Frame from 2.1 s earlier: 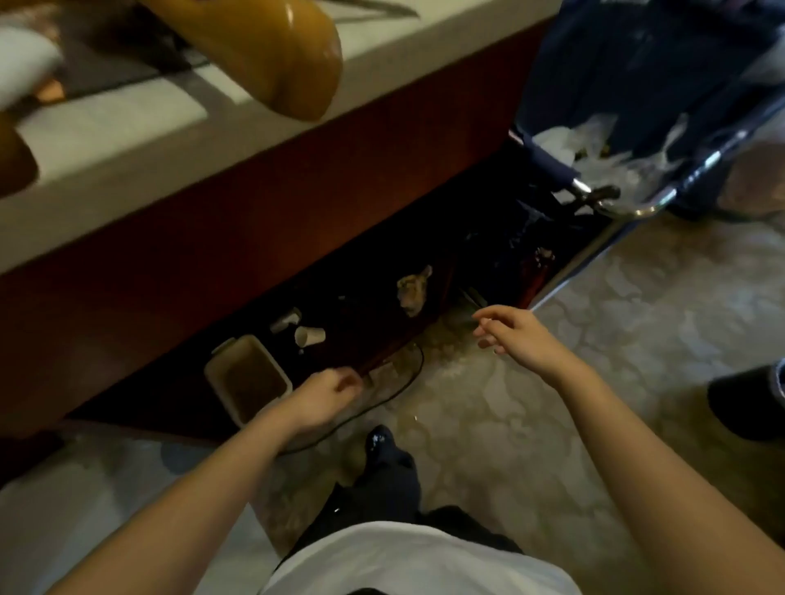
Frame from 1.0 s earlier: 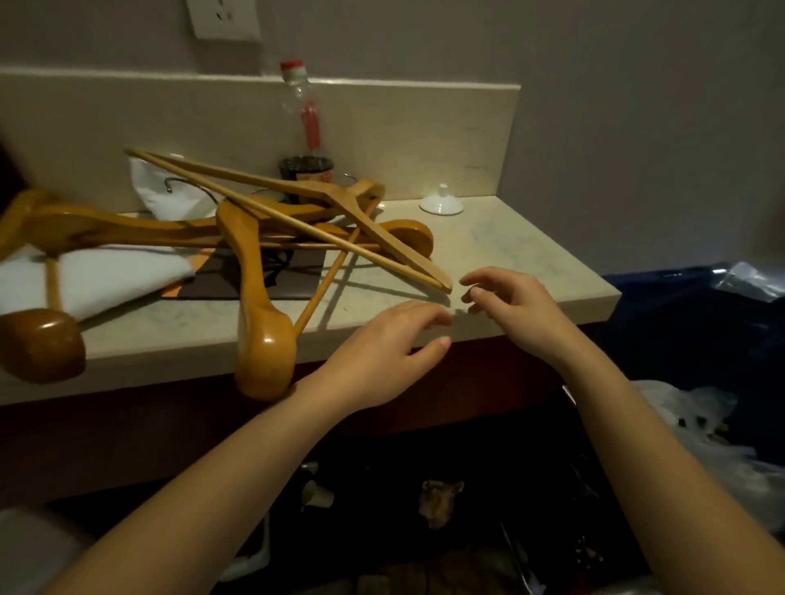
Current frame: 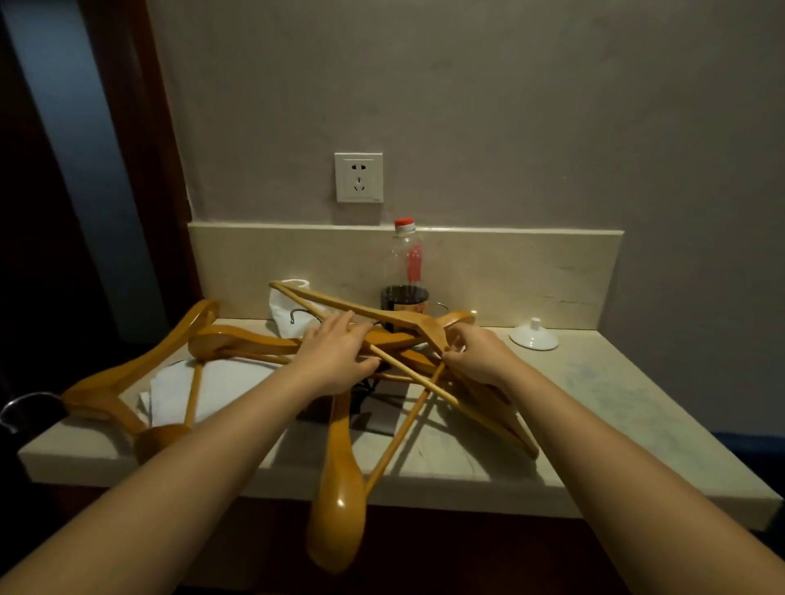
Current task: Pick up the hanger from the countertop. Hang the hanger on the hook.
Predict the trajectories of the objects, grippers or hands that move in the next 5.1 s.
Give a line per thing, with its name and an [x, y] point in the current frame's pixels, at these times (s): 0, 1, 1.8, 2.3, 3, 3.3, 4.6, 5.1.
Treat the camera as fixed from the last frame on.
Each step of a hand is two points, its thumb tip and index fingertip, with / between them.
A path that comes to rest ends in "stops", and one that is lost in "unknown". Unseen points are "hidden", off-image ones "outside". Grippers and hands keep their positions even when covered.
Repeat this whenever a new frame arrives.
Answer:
thin pale wooden hanger: [421, 325] [454, 304] [557, 339] [630, 419] outside outside outside outside
thick glossy wooden hanger: [343, 395] [341, 361] [370, 372] [340, 441] hidden hidden hidden hidden
left hand: [380, 358]/[375, 319] [362, 385]/[311, 333] [397, 379]/[394, 375] [378, 438]/[383, 460] unknown
right hand: [439, 351]/[443, 343] [468, 338]/[481, 310] [552, 375]/[540, 387] [602, 434]/[569, 448] outside outside outside outside

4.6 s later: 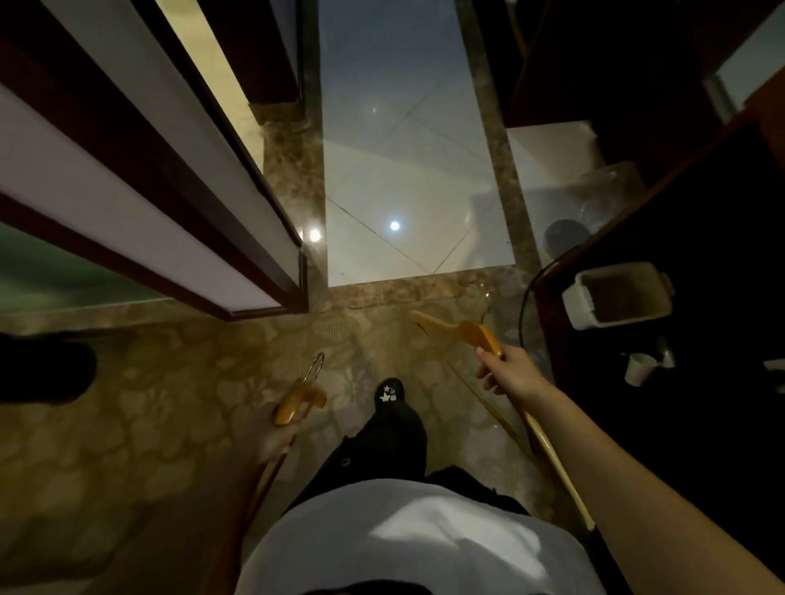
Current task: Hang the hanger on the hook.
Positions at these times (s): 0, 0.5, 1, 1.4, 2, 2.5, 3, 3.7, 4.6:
thin pale wooden hanger: [476, 335] [534, 314] [520, 142] [495, 35] outside outside outside outside outside
thick glossy wooden hanger: hidden [362, 276] [392, 192] [372, 140] outside outside outside outside outside
right hand: [479, 349]/[475, 362] [542, 335]/[544, 346] [526, 153]/[527, 159] [502, 46]/[501, 53] [521, 8]/[519, 6] outside outside outside outside

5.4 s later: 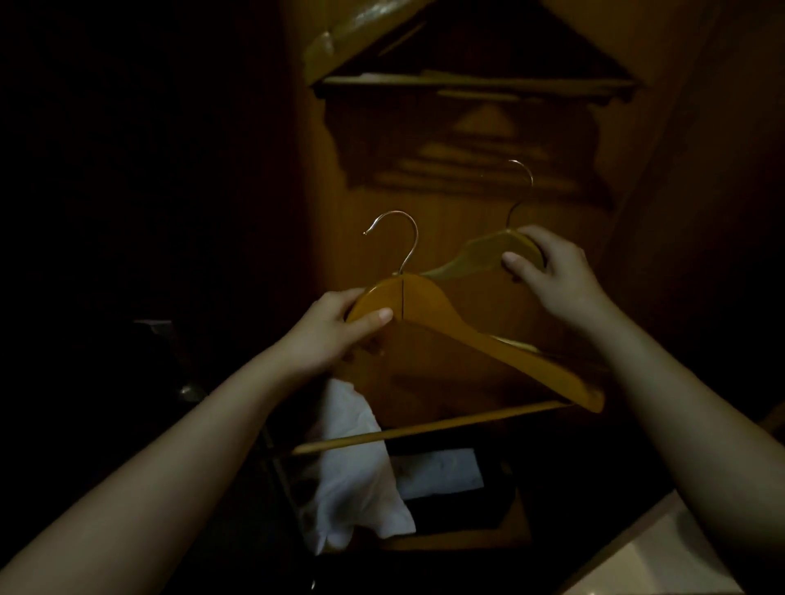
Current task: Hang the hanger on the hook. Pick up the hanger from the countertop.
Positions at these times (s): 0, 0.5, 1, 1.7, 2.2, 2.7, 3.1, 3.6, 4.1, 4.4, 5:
thin pale wooden hanger: [494, 250] [561, 51] outside outside [335, 22] [335, 22] [335, 22] [335, 22] [335, 22] [335, 22] hidden
thick glossy wooden hanger: [405, 302] [461, 90] outside outside outside outside outside outside stops
left hand: [390, 308]/[396, 308] [447, 88]/[457, 97] outside outside outside outside outside outside outside [452, 30]/outside [499, 274]/[492, 256]
right hand: [501, 252]/[499, 235] [570, 52]/[569, 10] outside outside outside outside outside outside outside [509, 25]/outside [544, 275]/[529, 263]

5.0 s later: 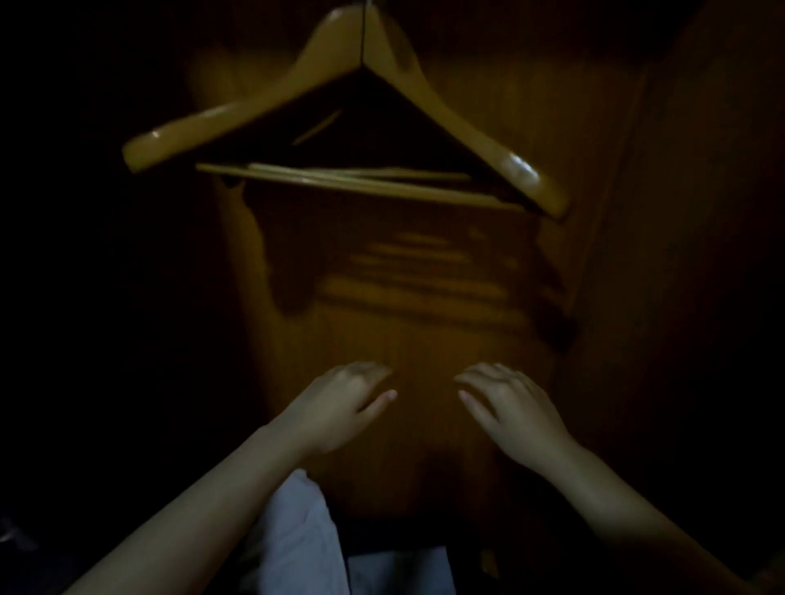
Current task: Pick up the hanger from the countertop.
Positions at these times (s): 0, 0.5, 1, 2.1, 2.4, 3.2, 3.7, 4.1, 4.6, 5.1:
left hand: [397, 390]/[400, 361] outside outside outside outside outside outside outside outside outside
right hand: [455, 389]/[444, 370] outside outside unknown

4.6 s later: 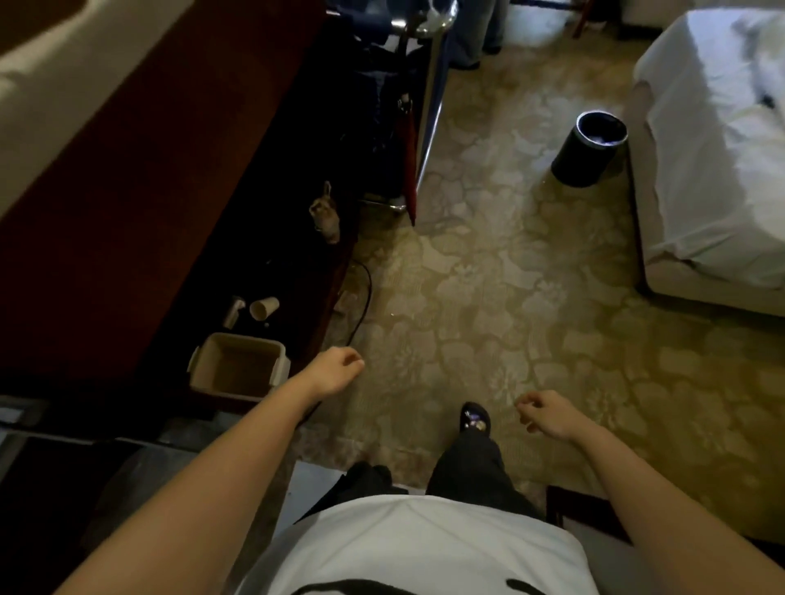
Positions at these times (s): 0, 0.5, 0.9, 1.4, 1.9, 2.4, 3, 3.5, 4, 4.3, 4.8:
left hand: [362, 361]/[362, 364] [368, 277]/[367, 283] [302, 108]/[297, 110] outside outside outside outside outside outside outside outside
right hand: [521, 406]/[519, 413] [463, 216]/[453, 223] [333, 81]/[316, 94] outside outside outside outside outside outside outside outside

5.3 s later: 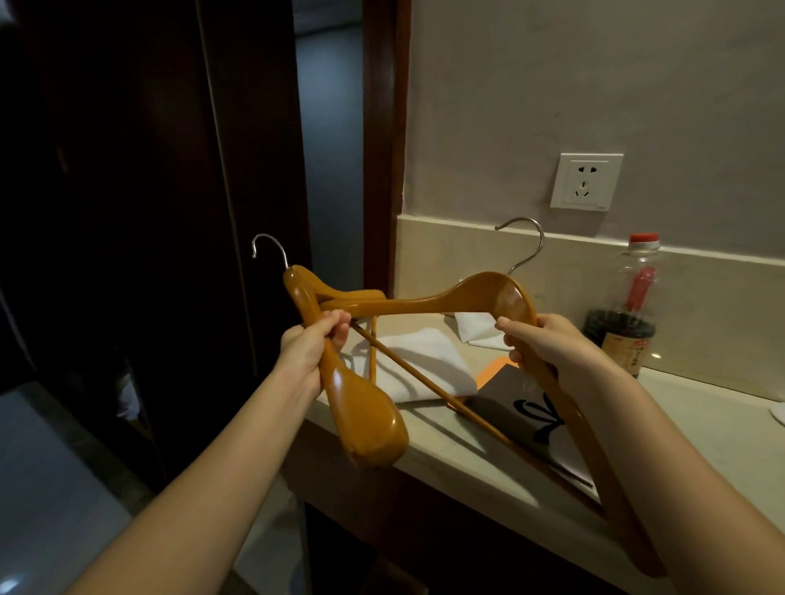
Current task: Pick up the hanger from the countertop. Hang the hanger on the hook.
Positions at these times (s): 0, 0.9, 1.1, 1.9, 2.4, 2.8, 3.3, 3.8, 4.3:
thick glossy wooden hanger: [497, 296] [232, 380] [113, 504] outside outside outside outside [109, 545] [43, 480]
thick glossy wooden hanger: [309, 297] outside outside outside outside outside outside outside outside
left hand: [340, 312]/[345, 314] outside outside outside outside outside outside outside outside
right hand: [490, 319]/[495, 333] [216, 418]/[216, 439] [88, 553]/[93, 571] outside outside outside outside [110, 566]/[115, 567] [42, 491]/[57, 488]

